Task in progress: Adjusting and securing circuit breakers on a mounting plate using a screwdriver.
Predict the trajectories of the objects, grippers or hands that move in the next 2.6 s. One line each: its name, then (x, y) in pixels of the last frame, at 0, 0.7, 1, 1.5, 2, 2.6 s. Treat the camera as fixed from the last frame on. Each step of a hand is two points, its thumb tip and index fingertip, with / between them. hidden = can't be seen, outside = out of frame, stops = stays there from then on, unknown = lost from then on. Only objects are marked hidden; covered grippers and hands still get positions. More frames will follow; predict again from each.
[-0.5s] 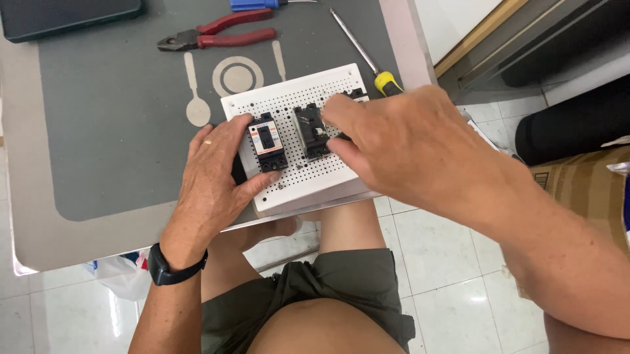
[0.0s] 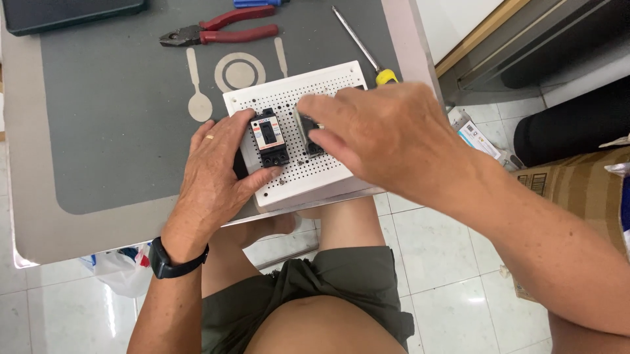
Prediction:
right hand: (316, 129)/(313, 111) (328, 122)/(314, 92) (340, 123)/(320, 106) (334, 123)/(319, 104) (342, 128)/(322, 116) (337, 115)/(323, 98)

